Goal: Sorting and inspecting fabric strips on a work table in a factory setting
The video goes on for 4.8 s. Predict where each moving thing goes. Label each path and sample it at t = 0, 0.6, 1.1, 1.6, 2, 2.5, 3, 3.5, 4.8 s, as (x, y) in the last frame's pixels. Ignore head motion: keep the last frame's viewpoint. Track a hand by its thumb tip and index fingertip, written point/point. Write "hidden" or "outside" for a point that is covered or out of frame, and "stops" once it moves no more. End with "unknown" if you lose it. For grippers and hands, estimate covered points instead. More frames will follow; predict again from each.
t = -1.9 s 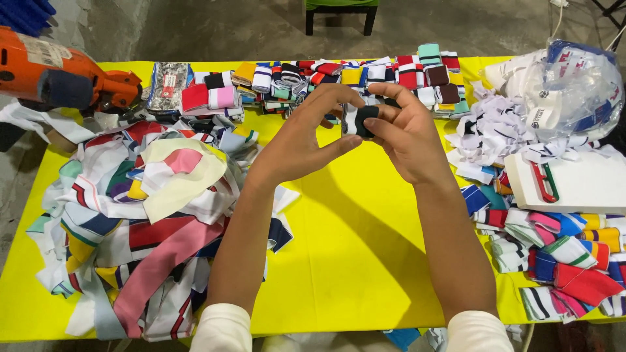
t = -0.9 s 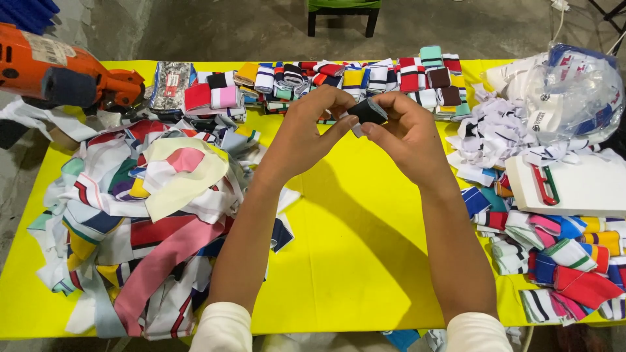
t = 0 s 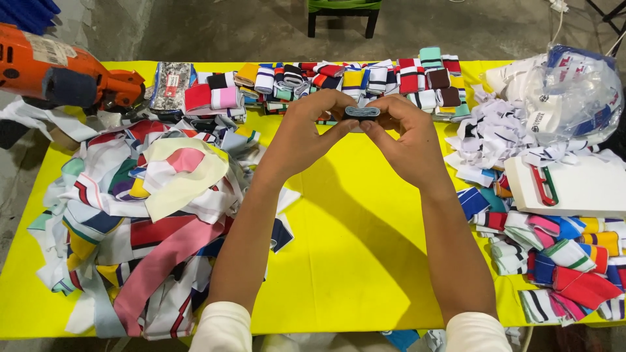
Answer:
black and white rolled fabric strip: (362, 113) (351, 120) (348, 142) (346, 138) (347, 137) (344, 138) (345, 140) (349, 136) (462, 114)
left hand: (349, 123)/(360, 103) (344, 129)/(353, 110) (336, 153)/(342, 139) (337, 149)/(341, 137) (338, 145)/(340, 138) (334, 141)/(338, 135) (335, 142)/(339, 140) (336, 141)/(340, 135) (340, 138)/(340, 135)
right hand: (365, 123)/(359, 109) (355, 129)/(351, 118) (356, 146)/(349, 137) (353, 144)/(349, 135) (351, 142)/(347, 134) (354, 143)/(348, 138) (355, 144)/(352, 142) (357, 141)/(354, 137) (467, 109)/(468, 104)

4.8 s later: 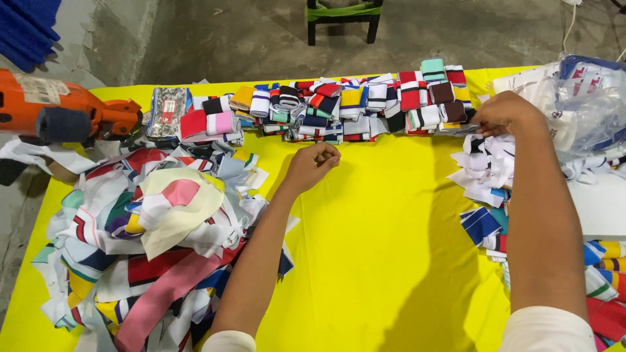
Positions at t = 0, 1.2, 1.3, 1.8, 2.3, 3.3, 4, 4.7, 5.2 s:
navy and light blue fabric strip: hidden hidden hidden hidden (297, 173) (364, 178) (397, 192) (381, 192) (429, 211)
cream fabric strip: (184, 219) (184, 219) (184, 219) (158, 185) (163, 197) (178, 229) stops
long rose pink fabric strip: (164, 293) (164, 293) (164, 293) (164, 293) (223, 279) outside stops
left hand: (339, 160)/(339, 156) (333, 161)/(338, 157) (332, 160)/(338, 155) (222, 221)/(211, 178) (271, 201)/(296, 156) (285, 236)/(278, 185) (287, 241)/(281, 196) (309, 180)/(328, 156) (315, 186)/(323, 165)
right hand: (472, 124)/(473, 119) (369, 206)/(365, 200) (361, 220)/(359, 216) (360, 217)/(360, 215) (319, 226)/(326, 158) (377, 176)/(365, 165) (412, 182)/(390, 163) (410, 180)/(404, 159) (445, 163)/(433, 137)

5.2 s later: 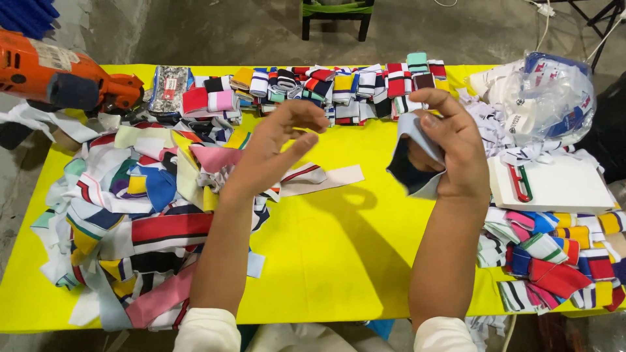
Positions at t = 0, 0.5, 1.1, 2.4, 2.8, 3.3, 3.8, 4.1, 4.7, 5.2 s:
navy and light blue fabric strip: (411, 161) (397, 162) (386, 163) (346, 145) (351, 128) (373, 164) (336, 107) (376, 137) (328, 170) (331, 159)
left hand: (316, 133)/(322, 117) (356, 184)/(362, 150) (353, 175)/(356, 161) (321, 150)/(332, 136) (300, 117)/(277, 137) (319, 224)/(334, 204) (258, 110)/(263, 102) (326, 192)/(324, 131) (332, 148)/(338, 136) (333, 146)/(339, 134)
right hand: (425, 118)/(416, 97) (436, 125)/(431, 107) (446, 123)/(446, 113) (370, 137)/(379, 148) (427, 125)/(425, 148) (428, 114)/(431, 127) (416, 109)/(423, 105) (407, 107)/(410, 101) (352, 149)/(342, 130) (353, 145)/(339, 138)

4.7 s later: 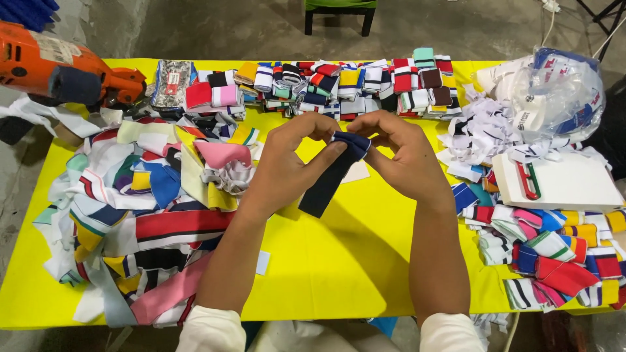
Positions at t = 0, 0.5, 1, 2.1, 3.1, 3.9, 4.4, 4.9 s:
navy and light blue fabric strip: (335, 168) (336, 157) (348, 149) (391, 113) (328, 148) (245, 107) (184, 131) (184, 131)
white fabric strip with red stripe: (308, 171) (308, 171) (308, 171) (308, 171) (308, 171) (308, 171) (311, 149) (410, 123)
left hand: (339, 145)/(345, 133) (340, 143)/(346, 131) (348, 153)/(349, 133) (305, 119)/(302, 127) (336, 126)/(338, 139) (260, 114)/(247, 117) (300, 171)/(296, 128) (313, 172)/(314, 165)
right hand: (359, 146)/(348, 128) (359, 142)/(345, 136) (374, 126)/(364, 116) (487, 94)/(492, 91) (342, 136)/(341, 133) (317, 155)/(315, 138) (330, 139)/(327, 141) (543, 85)/(548, 81)

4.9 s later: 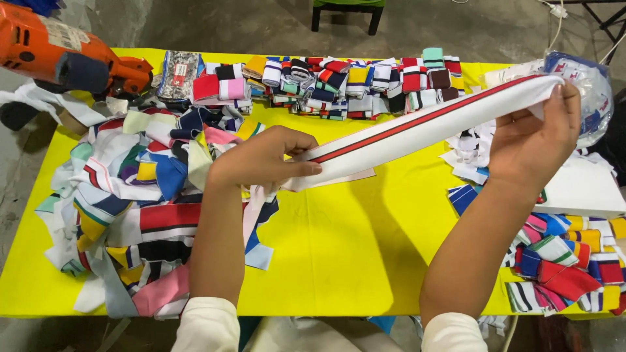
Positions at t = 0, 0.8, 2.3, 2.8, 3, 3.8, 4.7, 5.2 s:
white fabric strip with red stripe: (421, 122) (398, 122) (476, 167) (459, 154) (427, 158) (390, 147) (395, 155) (359, 160)
pale pink fabric strip: (342, 177) (342, 177) (337, 174) (181, 135) hidden hidden hidden hidden
left hand: (320, 169)/(320, 162) (267, 162)/(280, 118) (321, 178)/(324, 172) (178, 133)/(166, 124) (234, 116)/(215, 83) (310, 197)/(328, 152) (368, 182)/(372, 118) (350, 167)/(365, 134)
right hand: (553, 89)/(558, 85) (545, 94)/(551, 99) (621, 136)/outside (535, 102)/(544, 90) (442, 130)/(442, 112) (497, 124)/(504, 100) (415, 144)/(404, 124) (373, 157)/(359, 132)

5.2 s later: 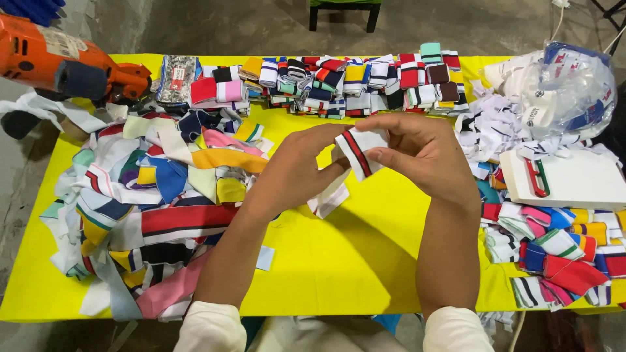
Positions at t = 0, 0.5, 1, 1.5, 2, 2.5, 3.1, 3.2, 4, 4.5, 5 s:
white fabric strip with red stripe: (354, 156) (333, 166) (332, 174) (330, 172) (330, 170) (327, 169) (333, 163) (337, 160) (341, 148) (339, 148) (339, 153)
left hand: (347, 164)/(361, 130) (336, 145)/(343, 123) (338, 144)/(352, 144) (339, 137)/(348, 134) (335, 130)/(348, 130) (333, 131)/(342, 133) (339, 136)/(338, 128) (340, 138)/(342, 131) (333, 129)/(336, 110) (331, 125)/(333, 108) (323, 130)/(340, 117)
right hand: (369, 153)/(354, 128) (365, 154)/(348, 122) (357, 145)/(346, 137) (360, 138)/(350, 136) (359, 135)/(348, 132) (356, 135)/(344, 136) (357, 137)/(349, 125) (358, 134)/(352, 121) (358, 124)/(353, 112) (355, 128)/(349, 114) (366, 127)/(356, 118)

